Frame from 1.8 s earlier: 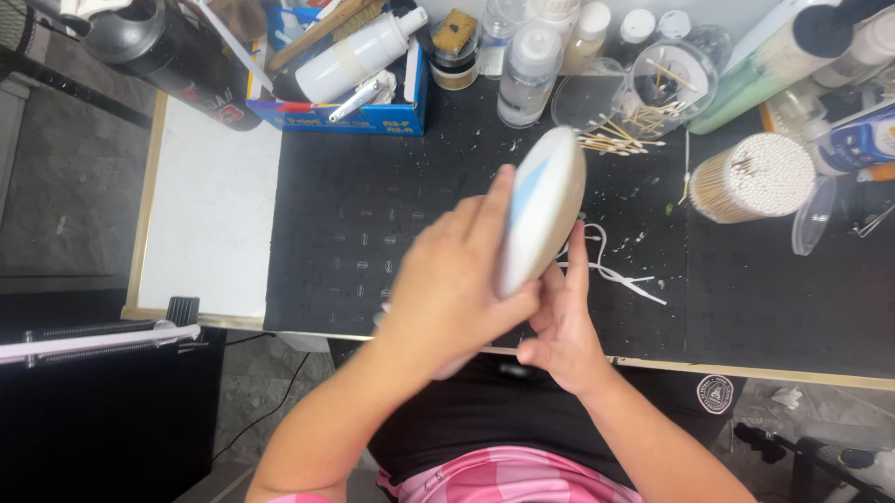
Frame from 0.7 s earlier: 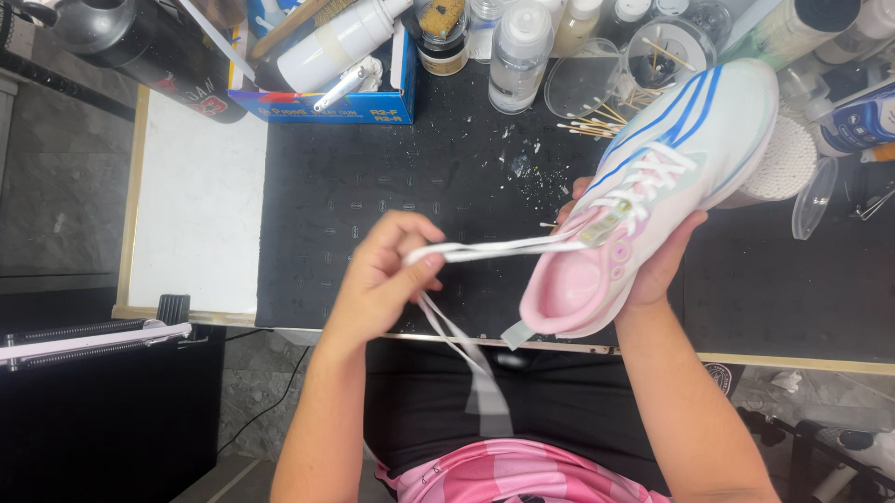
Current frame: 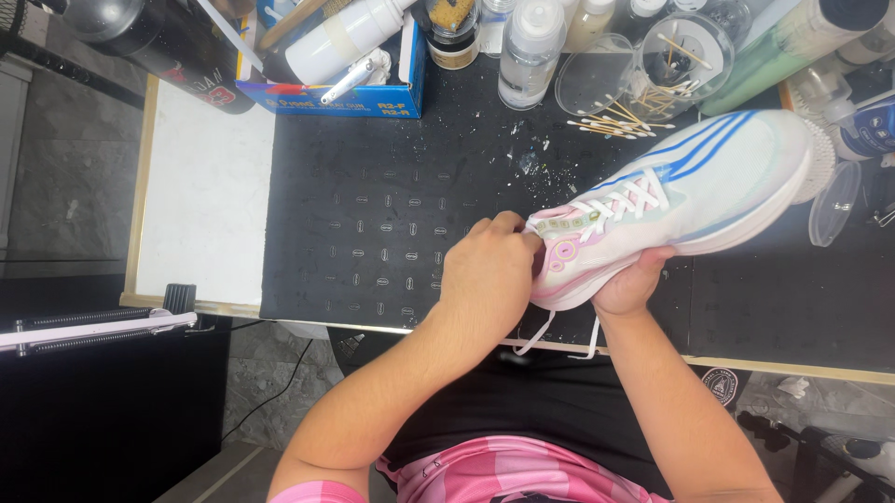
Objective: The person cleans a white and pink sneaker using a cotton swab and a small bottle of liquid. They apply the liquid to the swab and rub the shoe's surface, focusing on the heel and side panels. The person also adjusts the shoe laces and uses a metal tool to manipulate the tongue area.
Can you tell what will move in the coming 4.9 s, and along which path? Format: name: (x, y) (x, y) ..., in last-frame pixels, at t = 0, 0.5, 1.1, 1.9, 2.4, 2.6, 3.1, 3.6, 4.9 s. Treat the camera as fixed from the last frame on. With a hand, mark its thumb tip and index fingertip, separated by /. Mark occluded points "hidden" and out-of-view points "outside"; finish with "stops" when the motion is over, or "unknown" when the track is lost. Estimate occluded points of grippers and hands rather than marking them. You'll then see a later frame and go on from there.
white and pink sneaker with blue stripes: (664, 207) (682, 208) (675, 201) (659, 208) (648, 207) (650, 203) (670, 204) (638, 211) (608, 217)
left hand: (522, 264)/(528, 252) (538, 282)/(542, 273) (546, 241)/(542, 238) (476, 216)/(473, 220) (563, 262)/(574, 199) (551, 256)/(559, 232) (298, 171)/(318, 170) (553, 240)/(549, 217) (593, 233)/(606, 187)
right hand: (674, 254)/(638, 183) (712, 254)/(635, 182) (700, 247)/(662, 175) (720, 236)/(623, 183) (709, 229)/(620, 183) (712, 229)/(616, 183) (729, 232)/(638, 170) (673, 253)/(608, 186) (663, 224)/(604, 184)

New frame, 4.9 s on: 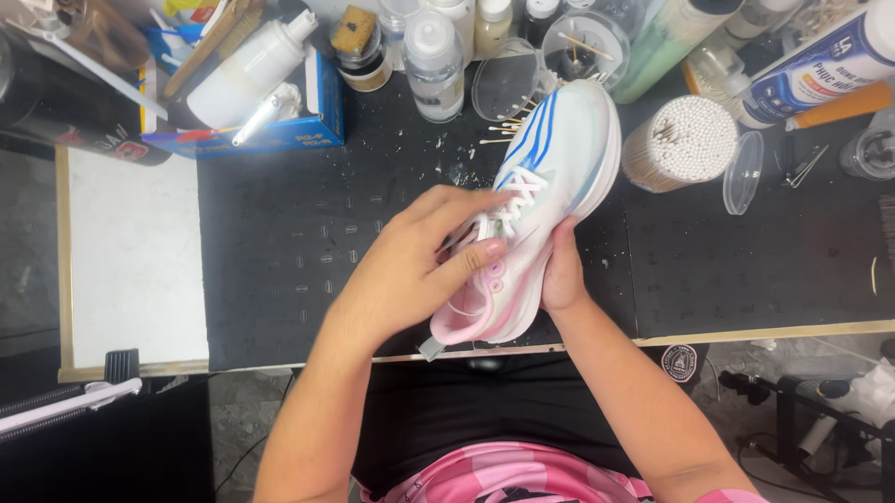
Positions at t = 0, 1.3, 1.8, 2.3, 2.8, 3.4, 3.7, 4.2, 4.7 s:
white and pink sneaker with blue stripes: (531, 217) (527, 231) (526, 221) (502, 217) (488, 206) (355, 202) (349, 224) (366, 227) (351, 237)
left hand: (492, 244)/(498, 197) (450, 314)/(457, 301) (414, 306)/(439, 293) (422, 281)/(408, 278) (422, 301)/(407, 275) (364, 332)/(327, 330) (374, 336)/(334, 339) (435, 314)/(399, 305) (431, 309)/(411, 295)
right hand: (579, 217)/(525, 184) (556, 265)/(515, 218) (542, 254)/(510, 217) (519, 265)/(534, 191) (516, 245)/(517, 180) (450, 308)/(469, 240) (437, 335)/(433, 288) (477, 265)/(450, 240) (508, 159)/(500, 146)

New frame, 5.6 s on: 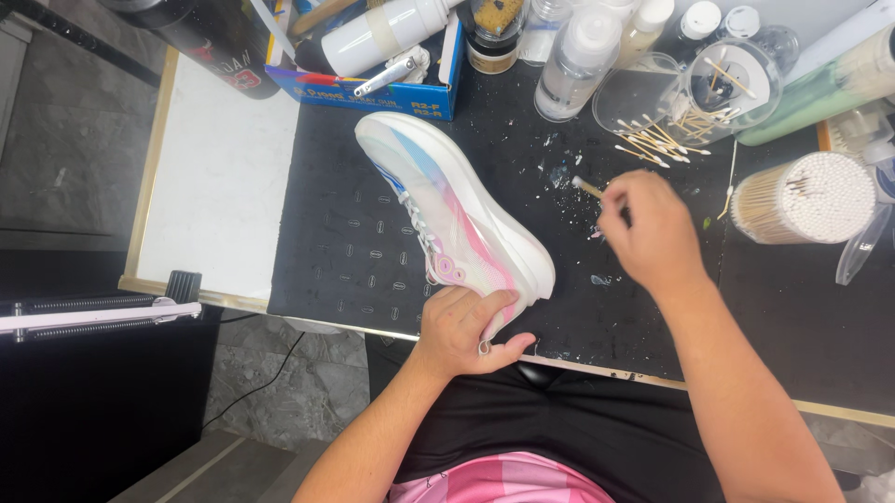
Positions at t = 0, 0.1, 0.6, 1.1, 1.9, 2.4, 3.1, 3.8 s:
wooden cotton swab: (594, 191) (610, 146) (638, 38) (580, 212) (577, 268) (577, 269) (586, 258) (574, 264)
left hand: (529, 333)/(510, 294) (523, 325)/(509, 294) (517, 313)/(509, 289) (522, 311)/(504, 289) (535, 291)/(519, 274) stops
right hand: (601, 203)/(612, 196) (623, 161)/(631, 159) (645, 52)/(647, 46) (599, 218)/(594, 209) (573, 270)/(579, 261) (576, 269)/(581, 261) (578, 263)/(584, 257) (571, 267)/(575, 259)

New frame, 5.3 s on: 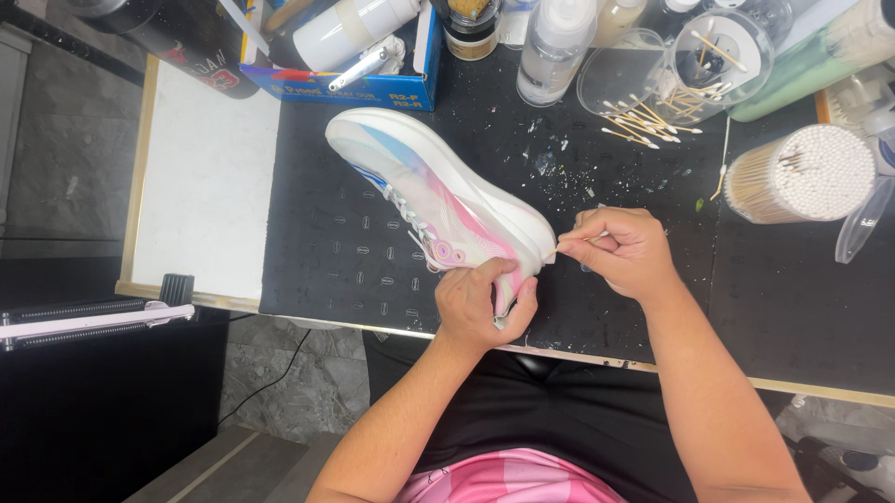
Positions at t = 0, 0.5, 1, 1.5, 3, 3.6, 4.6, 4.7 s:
white and pink sneaker with blue stripes: (445, 201) (447, 199) (449, 198) (448, 202) (501, 235) (441, 193) (423, 199) (423, 199)
wooden cotton swab: (564, 247) (575, 244) (580, 255) (579, 238) (627, 194) (649, 178) hidden hidden
small clear dropper bottle: hidden hidden hidden hidden (894, 92) (894, 92) outside outside
left hand: (529, 278)/(508, 260) (529, 280)/(509, 262) (529, 278)/(509, 259) (530, 280)/(509, 260) (523, 283)/(540, 175) (469, 232)/(465, 138) (525, 265)/(529, 253) (527, 264)/(530, 254)
right hand: (564, 248)/(569, 243) (570, 249)/(576, 245) (571, 259)/(575, 256) (573, 247)/(573, 241) (627, 197)/(633, 192) (652, 187)/(650, 170) outside outside

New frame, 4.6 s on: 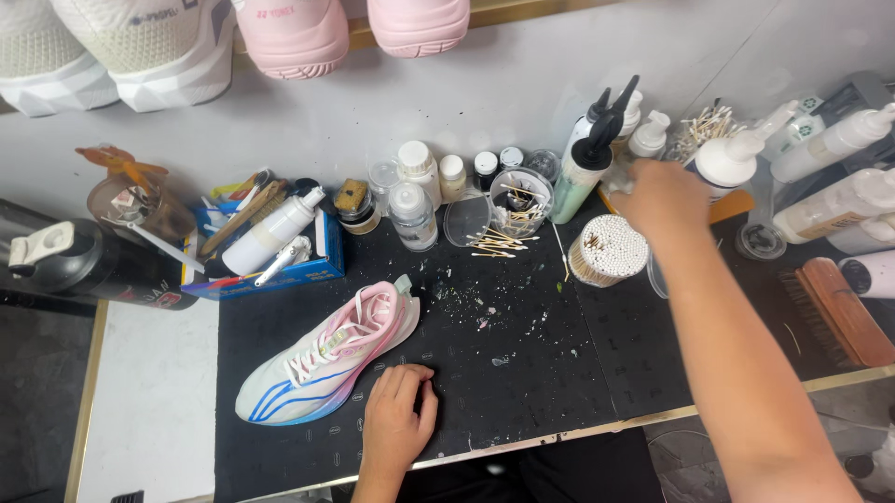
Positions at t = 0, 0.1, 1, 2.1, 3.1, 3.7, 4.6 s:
wooden cotton swab: hidden hidden hidden (486, 316) (500, 235) (503, 240) (500, 243)
small clear dropper bottle: (620, 179) (629, 189) (548, 294) (551, 286) (565, 225) (563, 234) (572, 245)
left hand: (428, 387)/(426, 377) (429, 386)/(427, 377) (493, 277)/(495, 255) (483, 323)/(483, 317) (504, 238)/(498, 238) stops
right hand: (614, 196)/(632, 182) (627, 204)/(642, 180) (532, 309)/(540, 280) (539, 303)/(555, 269) (550, 239)/(558, 207) (544, 243)/(556, 218) (557, 257)/(578, 228)

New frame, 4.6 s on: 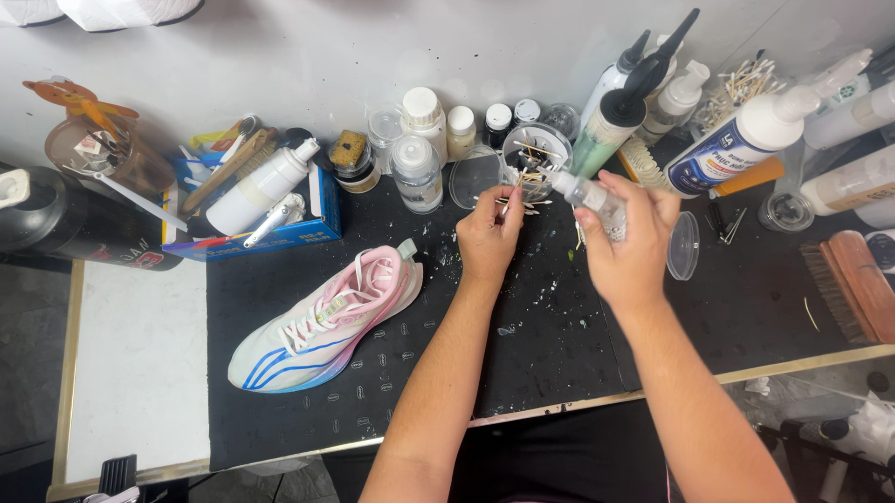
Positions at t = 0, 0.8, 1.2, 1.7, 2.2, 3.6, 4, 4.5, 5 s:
white and pink sneaker with blue stripes: (326, 324) (326, 324) (326, 324) (325, 334) (383, 324) (375, 313) stops
wooden cotton swab: (512, 196) (507, 227) (497, 302) (500, 304) (500, 297) (453, 349) (451, 348) (445, 340) (452, 339)
small clear dropper bottle: (593, 198) (571, 220) stops
left hand: (518, 191)/(512, 191) (502, 236)/(504, 241) (489, 316)/(485, 315) (352, 301)/(329, 286) (380, 359)/(376, 354) (374, 345)/(375, 342) stops
right hand: (577, 213)/(605, 181) (567, 273)/(602, 245) (506, 311)/(501, 307) (505, 302)/(500, 297) (504, 305)/(501, 295) (448, 351)/(447, 347) (447, 350)/(445, 349) (445, 340)/(447, 338) (452, 341)/(452, 341)

